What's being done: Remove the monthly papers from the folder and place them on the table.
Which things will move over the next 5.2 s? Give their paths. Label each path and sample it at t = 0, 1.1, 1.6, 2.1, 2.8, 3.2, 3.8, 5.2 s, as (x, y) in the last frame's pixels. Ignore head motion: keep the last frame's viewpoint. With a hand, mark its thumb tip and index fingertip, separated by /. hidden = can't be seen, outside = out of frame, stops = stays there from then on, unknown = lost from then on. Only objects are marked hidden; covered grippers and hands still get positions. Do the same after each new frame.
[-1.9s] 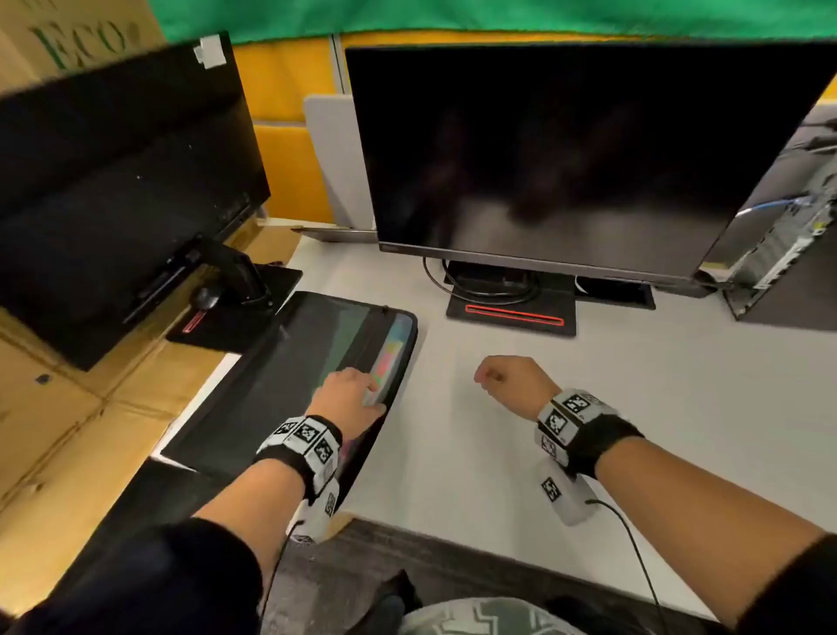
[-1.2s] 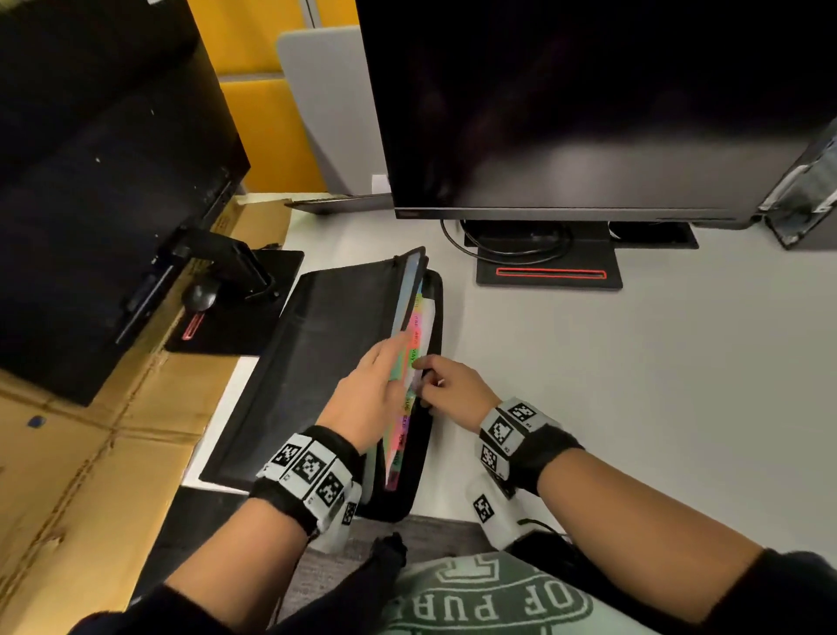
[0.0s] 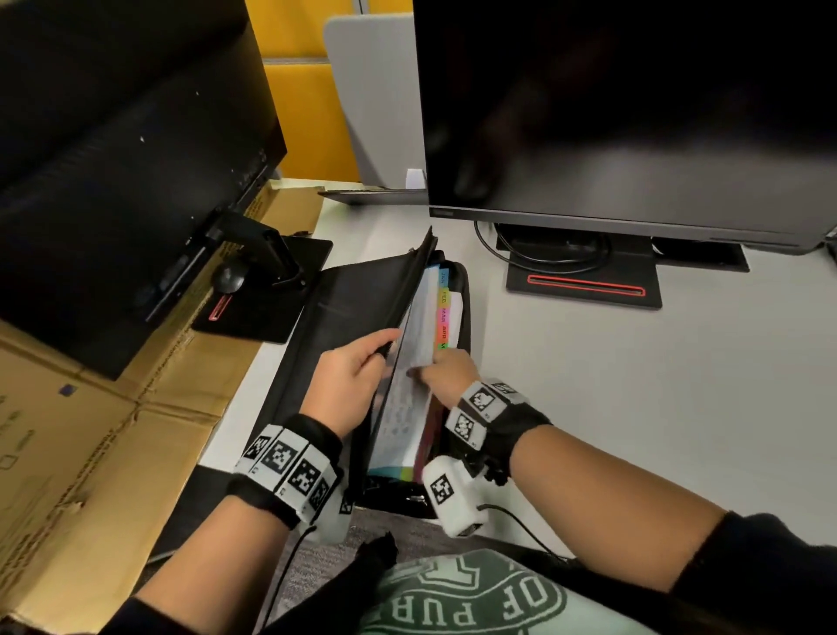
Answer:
black accordion folder with colored dividers: (373, 373) (374, 370) (369, 369) (366, 360) (361, 361) (375, 361) (378, 369) (364, 354)
February papers: (411, 369) (571, 396) (571, 396) (571, 396) (571, 396) hidden hidden hidden
March papers: hidden hidden (395, 360) (396, 351) (415, 359) (568, 378) (578, 397) (578, 397)
left hand: (374, 356)/(399, 329) (413, 381)/(402, 340) (371, 382)/(380, 318) (359, 384)/(376, 319) (362, 382)/(385, 322) (361, 371)/(392, 322) (352, 380)/(385, 364) (356, 366)/(383, 313)
right hand: (410, 368)/(418, 373) (457, 389)/(446, 378) (414, 396)/(386, 358) (378, 362)/(405, 356) (436, 358)/(435, 368) (627, 401)/(623, 394) (442, 392)/(432, 378) (450, 375)/(464, 355)

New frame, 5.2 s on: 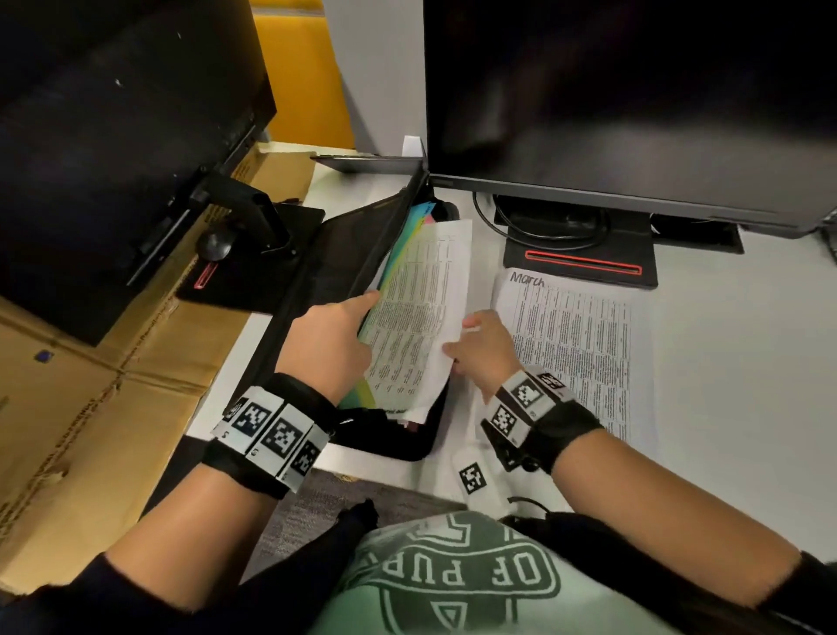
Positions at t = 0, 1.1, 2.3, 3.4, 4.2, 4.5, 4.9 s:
black accordion folder with colored dividers: (360, 325) (376, 327) (369, 321) (372, 311) (374, 315) (375, 315) (377, 322)
April papers: (417, 318) (577, 367) (577, 367) hidden hidden hidden hidden
January papers: hidden hidden (389, 319) (566, 372) (567, 364) stops
June papers: hidden hidden hidden hidden (391, 302) (391, 302) (397, 324)
left hand: (352, 337)/(380, 283) (359, 333)/(379, 337) (348, 330)/(369, 297) (348, 323)/(371, 288) (364, 309)/(360, 309) (347, 318)/(370, 289) (359, 322)/(382, 302)
right hand: (446, 349)/(461, 329) (420, 382)/(409, 371) (390, 342)/(397, 337) (637, 418)/(651, 420) (392, 377)/(358, 332) (393, 383)/(350, 341) (407, 342)/(410, 348)

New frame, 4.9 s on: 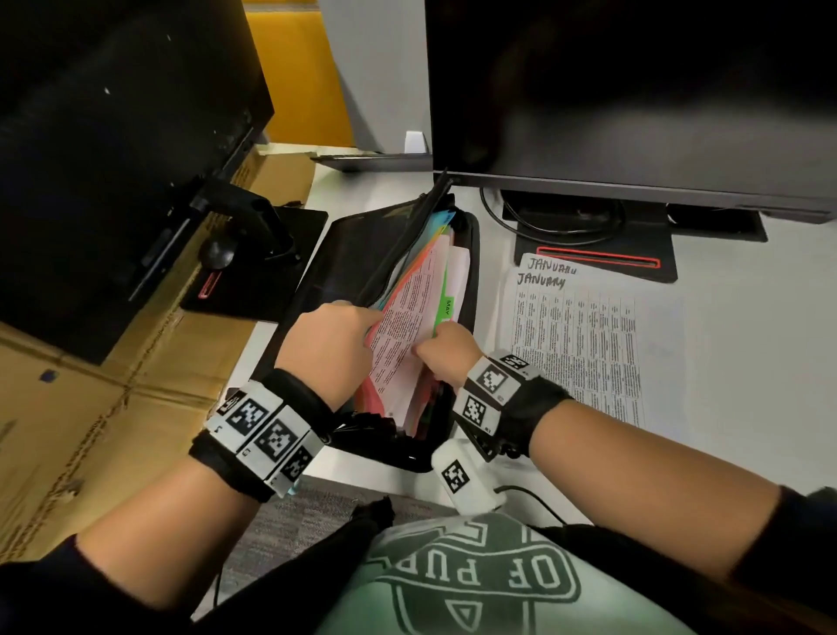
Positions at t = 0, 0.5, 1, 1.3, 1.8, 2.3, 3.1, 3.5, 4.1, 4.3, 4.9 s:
black accordion folder with colored dividers: (386, 330) (382, 334) (369, 322) (383, 329) (400, 318) (401, 322) (389, 315) (381, 307) (377, 306) (374, 308) (392, 306)
June papers: (407, 330) (412, 336) (444, 317) (573, 335) (591, 364) (591, 364) (591, 364) (591, 364) (591, 364) (591, 364) hidden
May papers: hidden hidden hidden hidden hidden hidden (409, 297) (406, 293) (425, 281) (506, 298) (597, 361)
left hand: (367, 331)/(390, 308) (376, 340)/(389, 332) (350, 328)/(373, 315) (359, 328)/(381, 313) (361, 318)/(383, 303) (371, 308)/(375, 294) (353, 327)/(359, 330) (359, 318)/(372, 306) (359, 315)/(378, 287) (369, 317)/(387, 287) (371, 312)/(388, 309)
right hand: (417, 347)/(420, 353) (418, 337)/(424, 352) (493, 340)/(490, 336) (641, 370)/(636, 362) (513, 337)/(504, 339) (429, 347)/(428, 327) (411, 332)/(420, 343) (411, 302)/(412, 301) (457, 286)/(460, 300) (579, 310)/(573, 294) (652, 344)/(674, 318)

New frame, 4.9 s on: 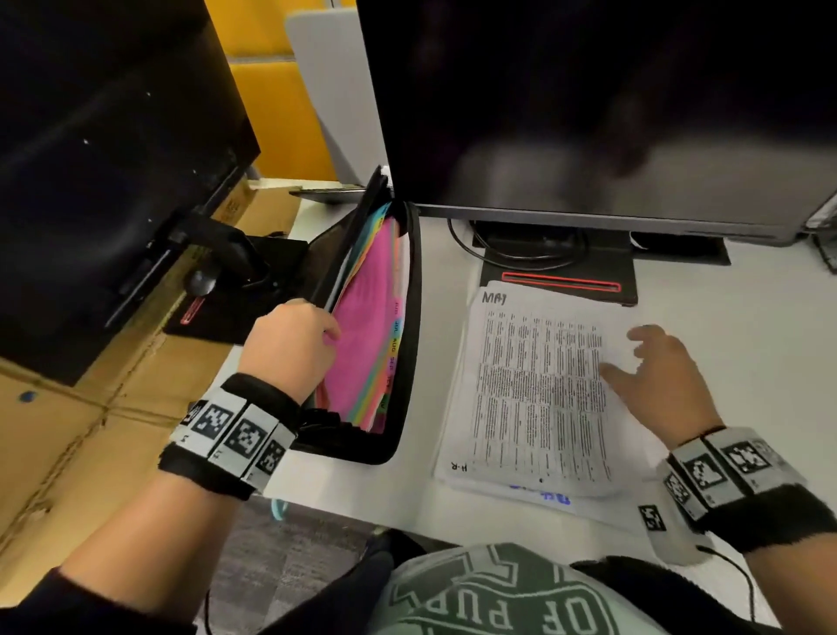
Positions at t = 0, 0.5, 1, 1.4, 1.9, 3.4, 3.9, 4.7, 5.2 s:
July papers: hidden hidden (357, 325) (351, 322) (350, 324) (545, 378) stops
left hand: (321, 336)/(340, 333) (325, 334)/(330, 337) (317, 339)/(318, 351) (307, 343)/(310, 351) (306, 337)/(309, 348) (308, 326)/(324, 336) (307, 321)/(317, 329) (316, 335)/(313, 347) (315, 326)/(318, 339)
right hand: (598, 366)/(621, 341) (375, 388)/(359, 367) (369, 378)/(339, 357) (345, 346)/(357, 352) (352, 330)/(357, 333) (568, 342)/(576, 317) (372, 383)/(341, 350) (365, 350)/(375, 354) (365, 326)/(372, 320)

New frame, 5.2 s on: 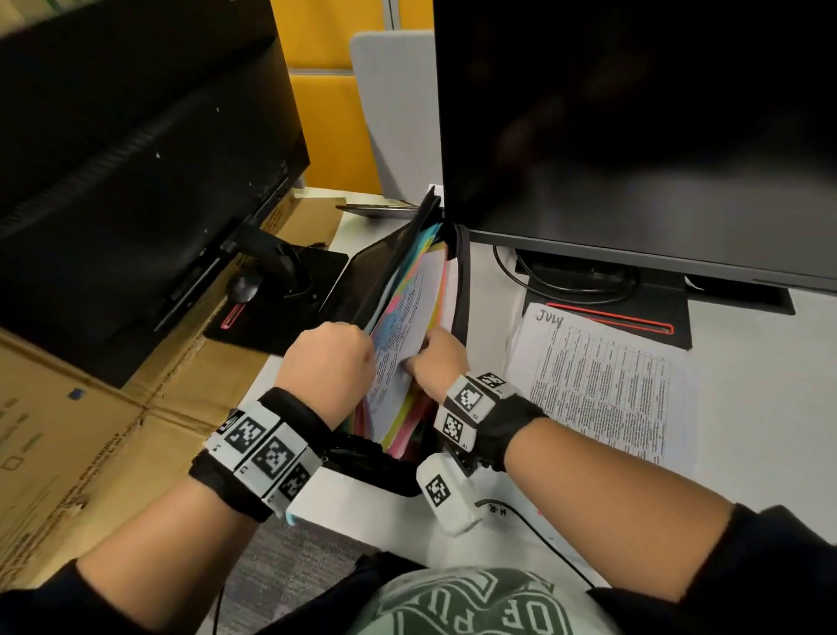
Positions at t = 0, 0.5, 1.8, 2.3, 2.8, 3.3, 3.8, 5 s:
August papers: (403, 343) (561, 388) (590, 428) (590, 428) (590, 428) (590, 428) hidden hidden
September papers: hidden hidden (401, 352) (400, 355) (397, 361) (446, 330) (581, 419) (593, 411)
left hand: (363, 351)/(363, 363) (361, 344)/(362, 354) (357, 354)/(359, 365) (356, 354)/(359, 362) (355, 351)/(356, 361) (351, 340)/(352, 356) (356, 343)/(365, 354) (380, 338)/(368, 345)
right hand: (409, 352)/(415, 345) (638, 426)/(627, 404) (413, 407)/(382, 377) (407, 354)/(418, 358) (412, 337)/(421, 345) (502, 323)/(495, 324) (658, 437)/(658, 435) (433, 355)/(424, 352)

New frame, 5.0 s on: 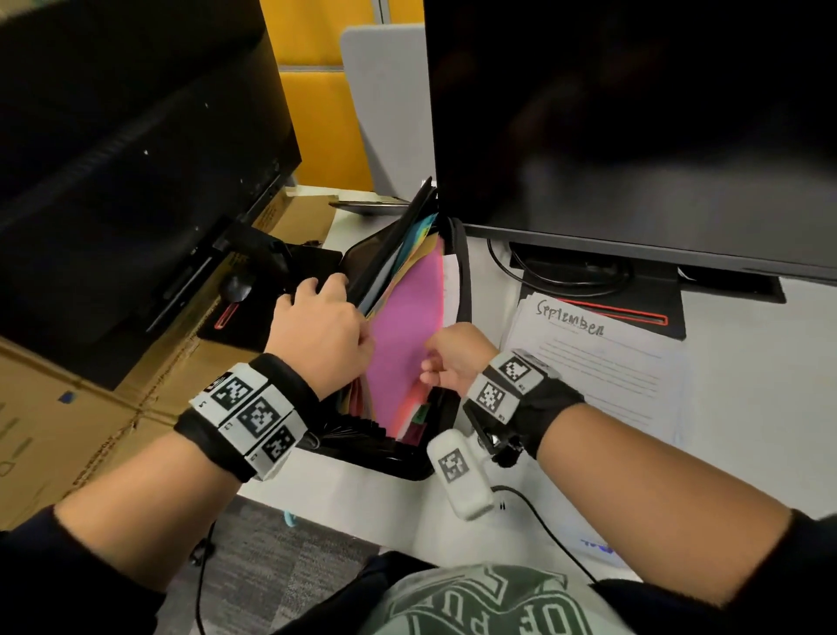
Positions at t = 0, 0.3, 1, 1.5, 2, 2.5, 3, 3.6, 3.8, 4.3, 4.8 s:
black accordion folder with colored dividers: (392, 343) (389, 343) (392, 345) (393, 343) (390, 346) (389, 340) (388, 339) (383, 340) (378, 341) (364, 326) (358, 330)
October papers: hidden (415, 328) (418, 340) (404, 341) (401, 344) (555, 362) (583, 413) stops
left hand: (376, 333)/(363, 341) (396, 366)/(367, 349) (378, 354)/(369, 351) (369, 347)/(367, 352) (365, 349)/(364, 355) (368, 353)/(367, 357) (362, 345)/(365, 343) (354, 334)/(382, 325) (361, 338)/(401, 319) (343, 318)/(322, 332) (352, 278)/(354, 312)
right hand: (429, 350)/(420, 347) (409, 357)/(378, 332) (427, 347)/(426, 348) (425, 349)/(425, 362) (409, 336)/(411, 340) (636, 376)/(623, 366) (571, 364)/(572, 349) (416, 359)/(397, 357) (409, 361)/(373, 337) (388, 324)/(399, 305) (386, 339)/(375, 311)

